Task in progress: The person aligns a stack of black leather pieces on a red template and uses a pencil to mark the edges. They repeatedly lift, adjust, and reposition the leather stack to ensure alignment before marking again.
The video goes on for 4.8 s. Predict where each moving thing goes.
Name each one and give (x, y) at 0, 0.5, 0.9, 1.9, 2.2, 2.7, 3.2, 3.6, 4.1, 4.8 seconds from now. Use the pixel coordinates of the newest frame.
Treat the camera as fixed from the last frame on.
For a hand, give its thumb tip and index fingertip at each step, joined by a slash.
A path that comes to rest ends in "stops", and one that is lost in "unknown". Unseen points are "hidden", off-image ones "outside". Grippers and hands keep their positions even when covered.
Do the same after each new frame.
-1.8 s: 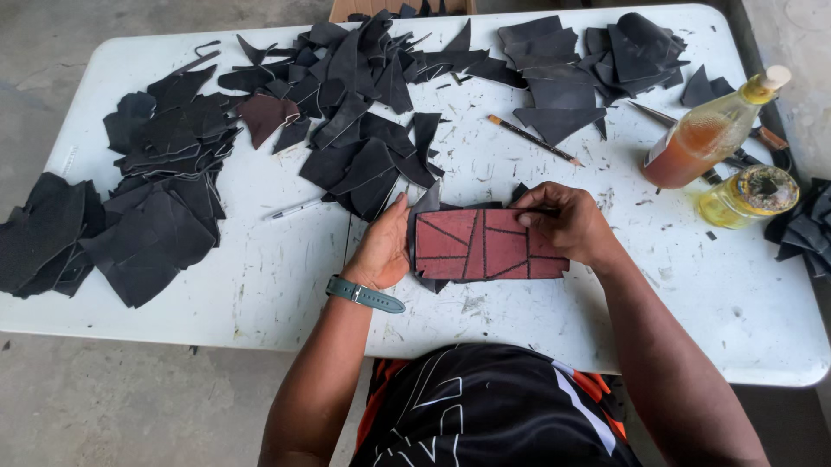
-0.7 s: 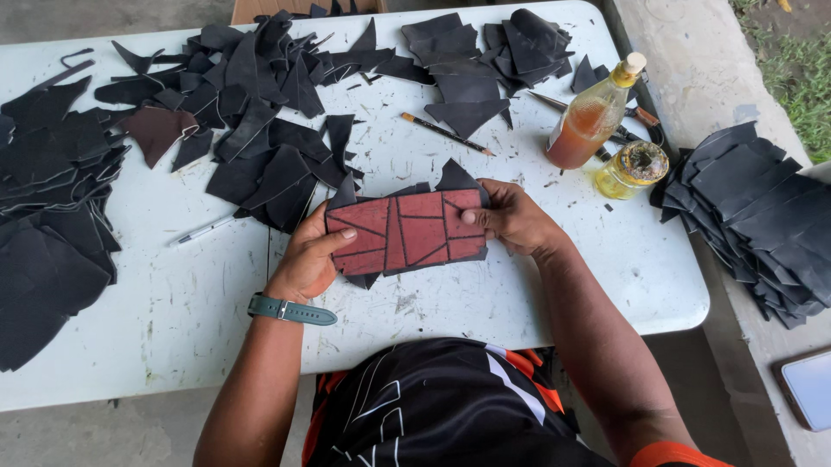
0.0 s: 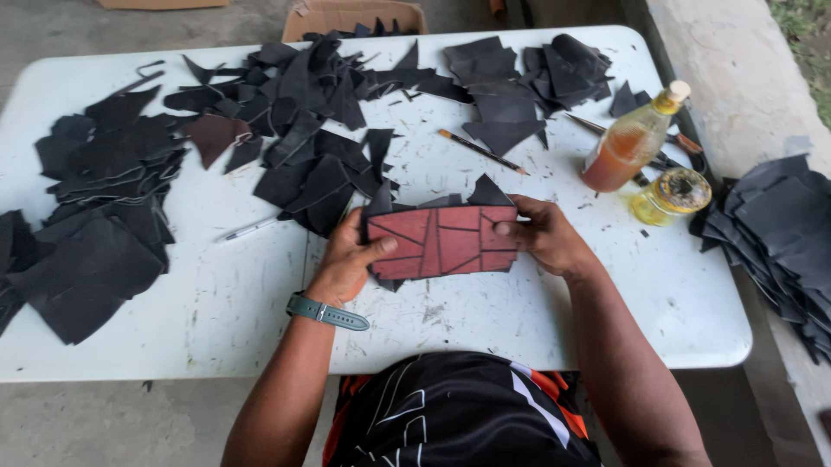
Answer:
red template with black lines: (441, 241) (570, 278) (557, 257) (435, 251) (430, 252) (437, 238) (431, 226) (429, 229) (432, 227) (458, 222)
black leather patchwork stack: (441, 208) (392, 248) (402, 262) (430, 282) (429, 281) (441, 207) (430, 257) (429, 262) (430, 259) (451, 255)
left hand: (395, 244)/(389, 213) (421, 198)/(454, 184) (368, 266)/(330, 237) (325, 217)/(386, 219) (338, 223)/(385, 220) (383, 241)/(389, 213) (377, 230)/(383, 208) (376, 233)/(380, 211) (380, 233)/(384, 209) (402, 235)/(409, 219)
right hand: (498, 227)/(489, 201) (632, 245)/(622, 233) (641, 238)/(632, 221) (492, 230)/(489, 221) (488, 231)/(492, 221) (497, 242)/(485, 222) (486, 227)/(477, 210) (484, 233)/(475, 213) (492, 226)/(482, 211) (511, 217)/(500, 198)

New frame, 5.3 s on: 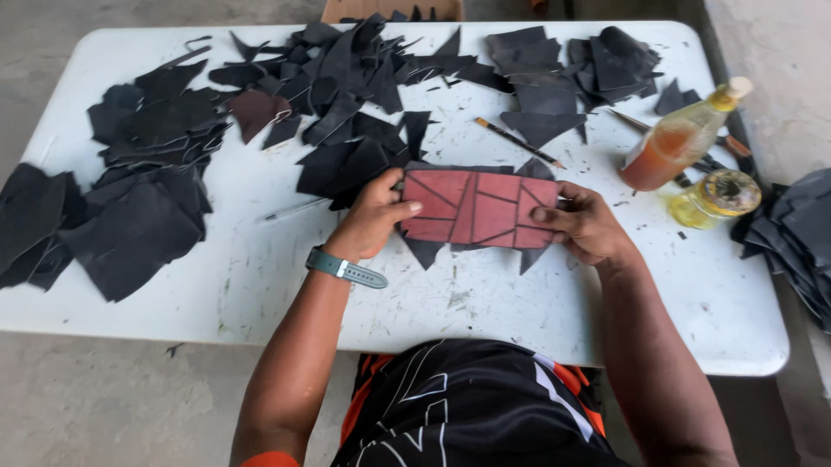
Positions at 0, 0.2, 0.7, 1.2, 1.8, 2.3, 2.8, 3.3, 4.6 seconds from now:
red template with black lines: (479, 209) (477, 212) (476, 211) (477, 211) (478, 209) (480, 215) (570, 245) (590, 257) (636, 257)
black leather patchwork stack: (476, 243) (475, 245) (474, 245) (475, 246) (477, 241) (479, 252) (465, 237) (463, 231) (526, 170)
left hand: (421, 207)/(427, 183) (418, 212)/(424, 189) (418, 208)/(424, 188) (418, 213)/(422, 190) (426, 209)/(423, 178) (424, 214)/(420, 174) (429, 237)/(435, 214) (424, 231)/(430, 201) (521, 215)/(525, 204)
right hand: (536, 212)/(534, 196) (535, 214)/(531, 198) (539, 208)/(532, 199) (537, 209)/(530, 197) (541, 210)/(541, 199) (539, 216)/(540, 197) (627, 241)/(627, 222) (572, 262)/(584, 217) (550, 231)/(542, 216)

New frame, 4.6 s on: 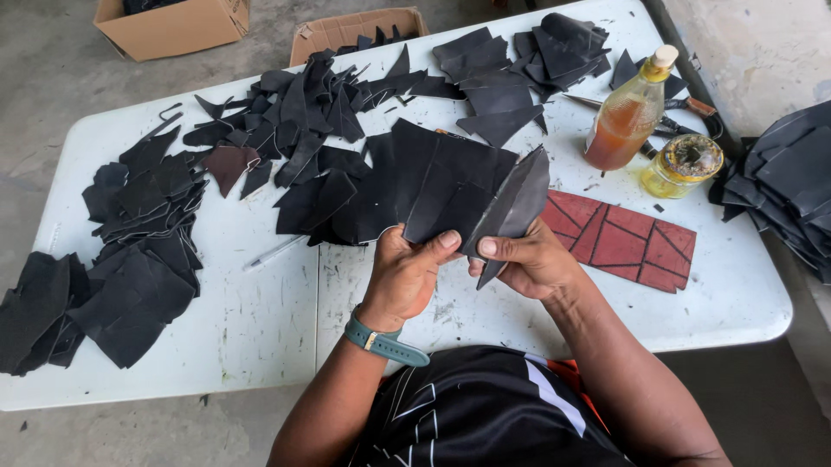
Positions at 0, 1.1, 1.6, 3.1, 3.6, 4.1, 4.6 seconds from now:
red template with black lines: (613, 240) (613, 240) (613, 240) (600, 219) (443, 260) (450, 260) (440, 241)
black leather patchwork stack: (448, 188) (463, 256) (469, 269) (446, 254) (412, 229) (436, 229) (433, 213)
left hand: (451, 234)/(455, 222) (454, 251)/(463, 233) (457, 230)/(461, 224) (385, 249)/(402, 238) (342, 227)/(405, 235) (392, 266)/(397, 236) (386, 255)/(393, 230)
right hand: (484, 244)/(476, 229) (480, 271)/(478, 253) (486, 237)/(484, 227) (587, 274)/(606, 208) (447, 304)/(428, 254) (470, 271)/(479, 188) (499, 237)/(489, 228)

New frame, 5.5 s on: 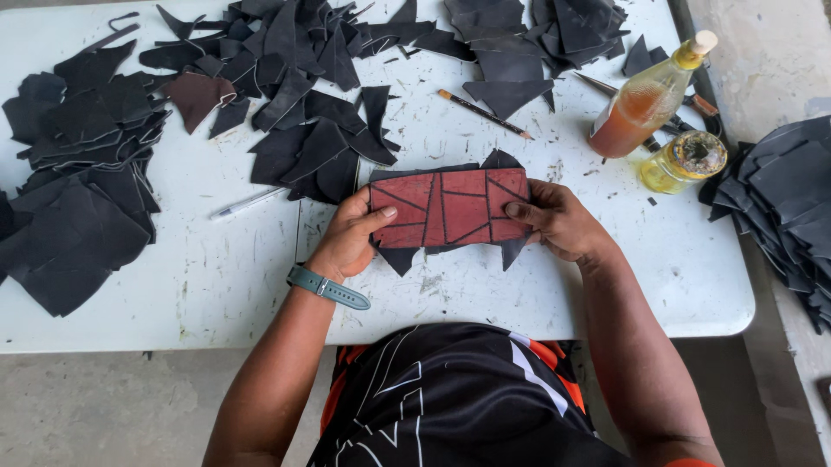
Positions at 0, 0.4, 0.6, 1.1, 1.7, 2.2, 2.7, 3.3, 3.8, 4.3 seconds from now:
red template with black lines: (449, 208) (450, 205) (450, 206) (449, 202) (463, 201) (450, 200) (458, 201) (464, 215) (462, 220) (474, 228)
black leather patchwork stack: (449, 240) (449, 241) (448, 242) (451, 170) (459, 239) (452, 168) (460, 238) (460, 250) (459, 254) (493, 174)
left hand: (393, 210)/(402, 186) (394, 205)/(401, 190) (395, 210)/(402, 191) (396, 206)/(399, 184) (405, 212)/(412, 190) (394, 200)/(398, 170) (400, 204)/(392, 163) (409, 220)/(398, 182) (397, 218)/(392, 193) (445, 231)/(477, 218)
right hand: (508, 205)/(498, 195) (510, 206)/(499, 197) (510, 205)/(499, 195) (516, 205)/(505, 191) (521, 200)/(510, 189) (516, 210)/(511, 197) (520, 197)/(514, 183) (517, 224)/(531, 186) (512, 224)/(527, 189) (532, 163)/(540, 149)

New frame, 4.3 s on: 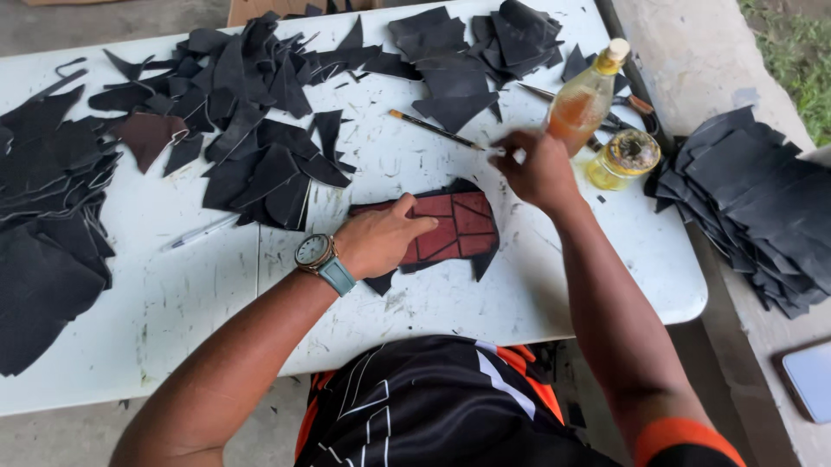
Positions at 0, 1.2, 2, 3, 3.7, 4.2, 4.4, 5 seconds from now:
red template with black lines: (435, 228) (447, 199) (446, 195) (411, 211) (424, 212) (427, 213) (425, 214) (409, 210)
black pencil with orange eraser: (436, 130) (350, 179) (349, 176) (332, 147) (410, 124) (498, 120) (487, 115) (338, 142)
left hand: (407, 235)/(437, 218) (462, 243)/(451, 228) (460, 229)/(465, 197) (463, 235)/(460, 197) (461, 239)/(459, 200) (465, 232)/(465, 199) (463, 234)/(465, 200) (463, 231)/(460, 215)
right hand: (486, 156)/(491, 142) (348, 229)/(350, 218) (350, 217)/(358, 205) (341, 188)/(342, 179) (397, 173)/(400, 169) (475, 169)/(475, 164) (478, 167)/(480, 161) (341, 190)/(340, 181)

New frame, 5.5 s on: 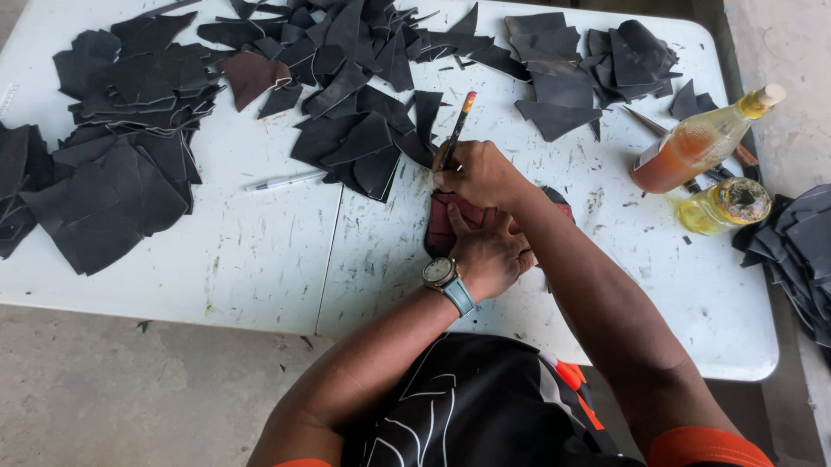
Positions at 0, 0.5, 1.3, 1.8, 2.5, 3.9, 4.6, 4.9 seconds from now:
red template with black lines: (483, 221) (484, 221) (499, 228) (506, 224) (504, 225) (498, 224) stops
black pencil with orange eraser: (454, 135) (479, 140) (578, 156) (621, 156) (629, 178) (613, 241) (613, 247) (620, 245)
left hand: (538, 255)/(539, 232) (540, 255)/(543, 227) (540, 257)/(547, 221) (541, 258)/(558, 227) (555, 260)/(563, 219) (558, 261)/(566, 224) (559, 259)/(568, 230) (543, 245)/(566, 229)
right hand: (440, 181)/(439, 175) (453, 187)/(454, 182) (533, 193)/(537, 188) (574, 198)/(573, 195) (592, 208)/(593, 203) (590, 258)/(590, 253) (585, 270)/(584, 263) (578, 269)/(570, 259)

